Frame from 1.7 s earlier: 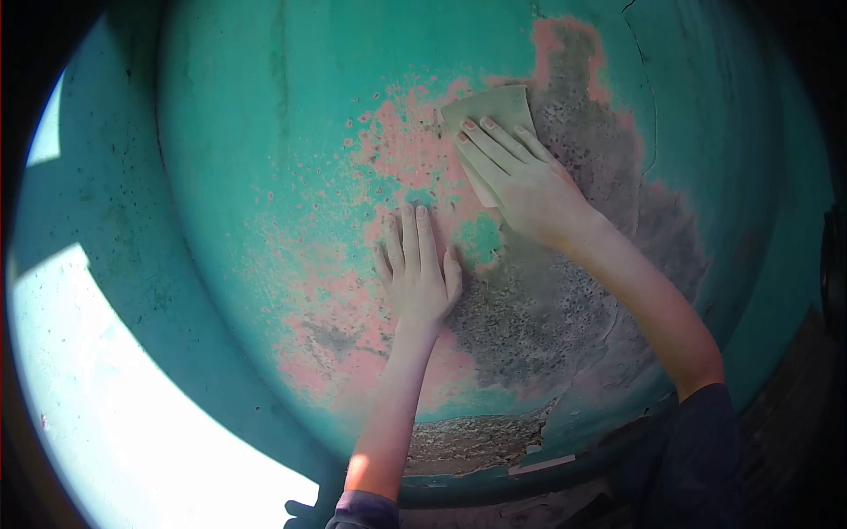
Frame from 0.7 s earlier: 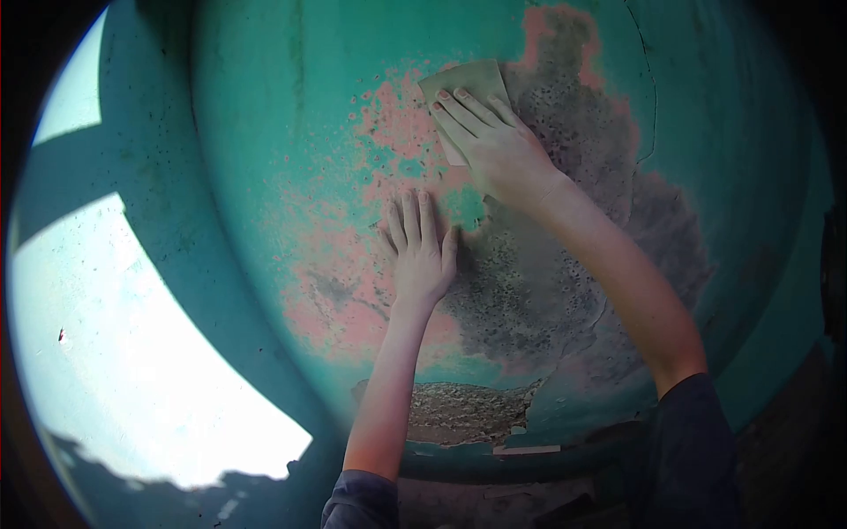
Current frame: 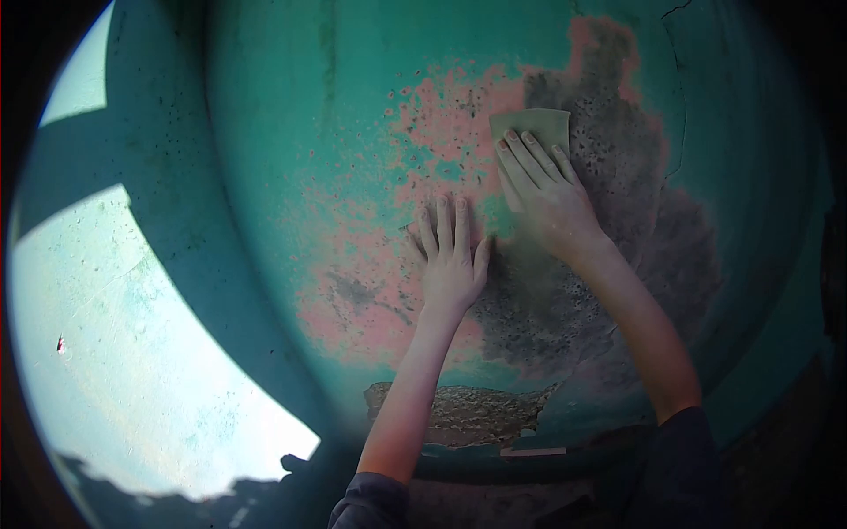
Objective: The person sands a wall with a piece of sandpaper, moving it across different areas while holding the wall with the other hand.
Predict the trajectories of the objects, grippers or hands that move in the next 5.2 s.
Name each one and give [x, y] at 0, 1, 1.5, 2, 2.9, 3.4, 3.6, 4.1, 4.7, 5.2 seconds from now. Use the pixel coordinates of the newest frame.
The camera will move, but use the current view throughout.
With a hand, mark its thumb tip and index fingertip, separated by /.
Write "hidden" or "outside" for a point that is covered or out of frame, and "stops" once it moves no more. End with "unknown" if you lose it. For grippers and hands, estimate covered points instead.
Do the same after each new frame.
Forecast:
gray-green sandpaper sheet: [531, 143] [498, 99] [500, 104] [512, 106] [508, 122] [518, 161] [501, 113] [515, 104] [516, 103] [524, 100]
left hand: [486, 241]/[457, 202] [482, 254]/[459, 214] [483, 254]/[459, 213] [443, 260]/[434, 228] [457, 248]/[437, 209] stops
right hand: [526, 189]/[507, 145] [497, 150]/[473, 108] [497, 154]/[472, 112] [507, 154]/[485, 111] [509, 174]/[486, 132] [521, 200]/[497, 162] [501, 170]/[476, 134] [512, 162]/[487, 118] [515, 152]/[491, 106] [520, 152]/[498, 104]

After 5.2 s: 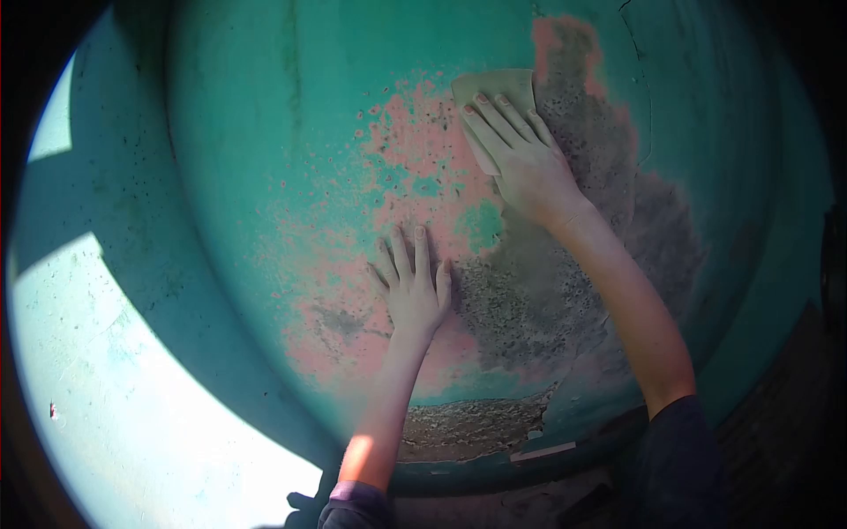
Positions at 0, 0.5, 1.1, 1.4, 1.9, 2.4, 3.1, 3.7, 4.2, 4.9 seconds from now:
gray-green sandpaper sheet: [495, 107] [622, 217] [619, 296] [611, 319] [630, 306] [661, 293] [604, 328] [594, 302] [553, 292] [552, 235]
right hand: [495, 160]/[469, 114] [595, 253]/[598, 210] [611, 313]/[623, 284] [606, 336]/[616, 307] [612, 331]/[622, 297] [631, 310]/[655, 287] [584, 349]/[598, 320] [560, 323]/[579, 295] [542, 321]/[540, 286] [547, 278]/[537, 237]

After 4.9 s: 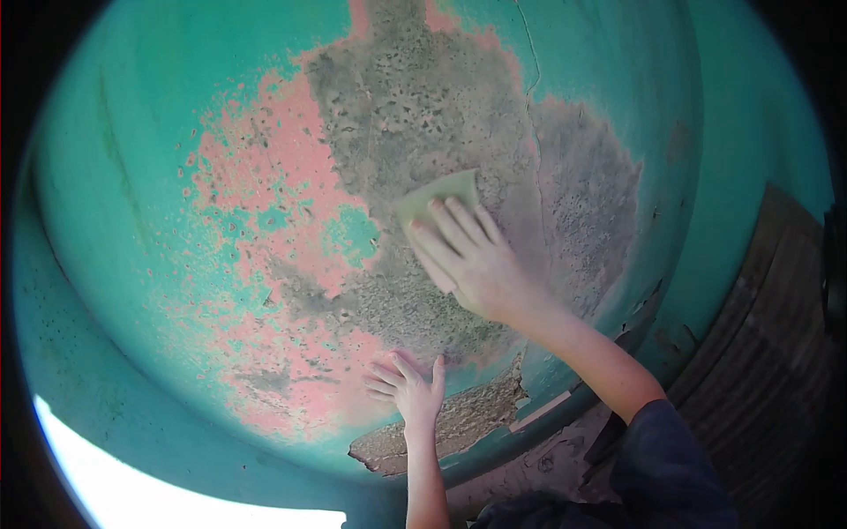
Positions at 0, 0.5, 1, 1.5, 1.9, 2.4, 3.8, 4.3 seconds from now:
gray-green sandpaper sheet: [441, 214] [563, 177] [605, 168] [598, 137] [596, 136] [598, 155] [598, 107] [612, 95]
left hand: [441, 364]/[383, 352] [454, 358]/[390, 349] [542, 214]/[529, 170] [547, 185]/[541, 148] stops
right hand: [453, 266]/[421, 225] [532, 229]/[534, 181] [578, 210]/[579, 168] [589, 183]/[589, 136] [588, 177]/[585, 133] [595, 192]/[590, 151] [585, 143]/[586, 102] [588, 121]/[597, 86]

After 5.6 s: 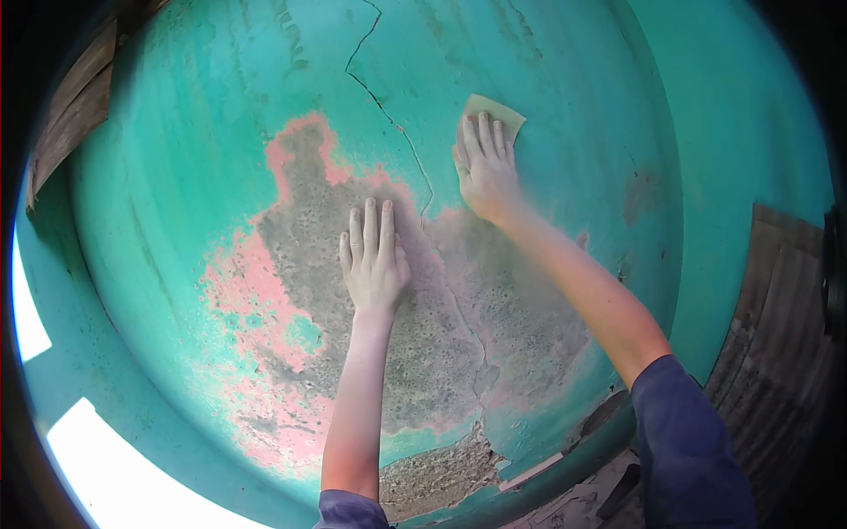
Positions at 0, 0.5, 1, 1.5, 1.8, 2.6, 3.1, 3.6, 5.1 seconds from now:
gray-green sandpaper sheet: [490, 128] [399, 146] [420, 178] [475, 203] [498, 211] [575, 208] [573, 226] [603, 263] [546, 379]
left hand: [394, 242]/[385, 204] [342, 253]/[332, 218] [344, 254]/[332, 219] [354, 264]/[339, 228] [383, 263]/[363, 228] [479, 260]/[477, 229] [481, 268]/[478, 238] [505, 335]/[501, 305] [511, 371]/[502, 340]
right hand: [458, 153]/[467, 116] [394, 193]/[373, 155] [425, 225]/[406, 185] [468, 245]/[460, 204] [489, 251]/[487, 213] [544, 222]/[570, 201] [544, 242]/[567, 219] [579, 276]/[596, 257] [517, 390]/[537, 374]

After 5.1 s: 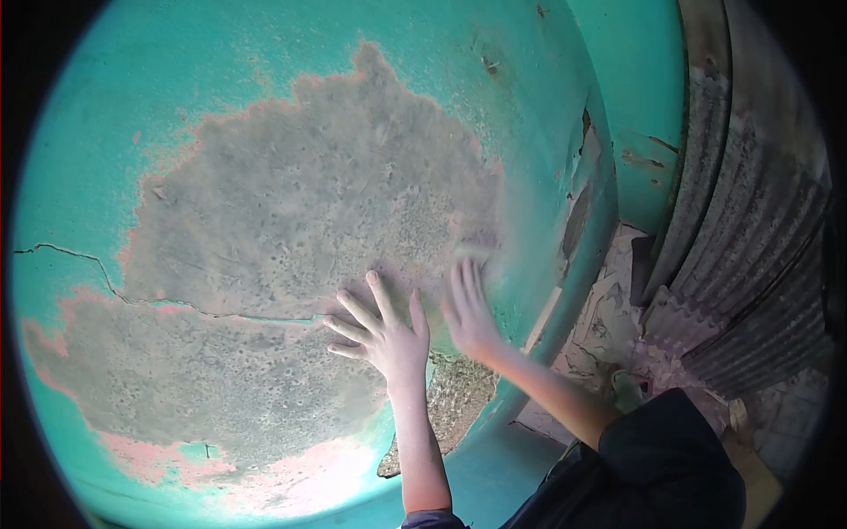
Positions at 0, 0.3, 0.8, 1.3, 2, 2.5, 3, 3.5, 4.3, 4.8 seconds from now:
gray-green sandpaper sheet: [472, 264] [507, 230] [519, 223] [518, 199] [504, 245] [512, 219] [523, 184] [528, 157] [504, 219] [409, 227]
left hand: [415, 296]/[369, 273] [420, 305]/[379, 279] [438, 322]/[405, 293] [448, 295]/[427, 259] unknown
right hand: [444, 303]/[457, 265] [486, 249]/[500, 223] [494, 249]/[507, 222] [494, 231]/[504, 202] [486, 278]/[491, 244] [492, 253]/[499, 220] [500, 224]/[505, 188] [506, 194]/[512, 161] [484, 257]/[491, 221] [403, 289]/[395, 242]

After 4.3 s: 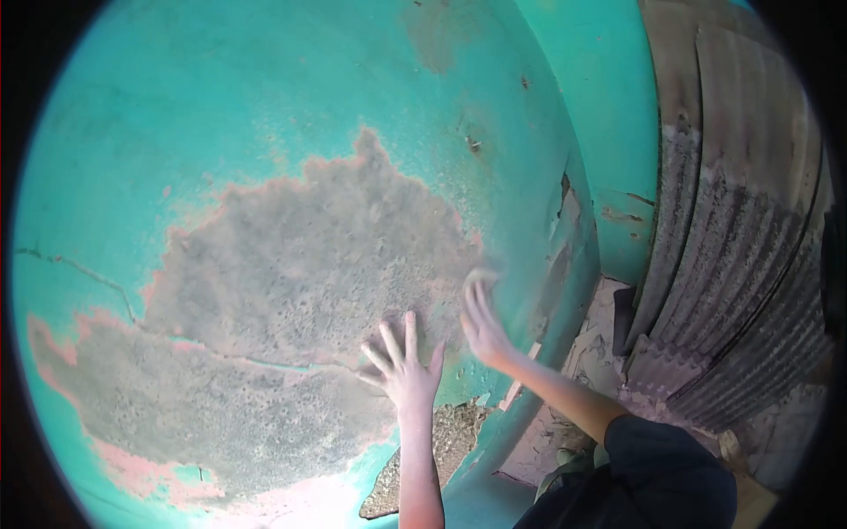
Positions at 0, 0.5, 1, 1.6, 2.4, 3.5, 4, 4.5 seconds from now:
gray-green sandpaper sheet: [482, 284] [396, 293] [332, 362] [273, 384] [273, 406] [265, 464] [275, 478] [240, 489]
left hand: [444, 347]/[409, 316] [379, 387]/[342, 365] [282, 438]/[248, 426] [287, 442]/[245, 438] [344, 450]/[314, 443] unknown
right hand: [463, 318]/[470, 286] [389, 345]/[383, 305] [336, 398]/[314, 368] [296, 417]/[259, 395] [304, 431]/[258, 418] [289, 481]/[253, 472] [295, 488]/[264, 484] [263, 501]/[229, 492]

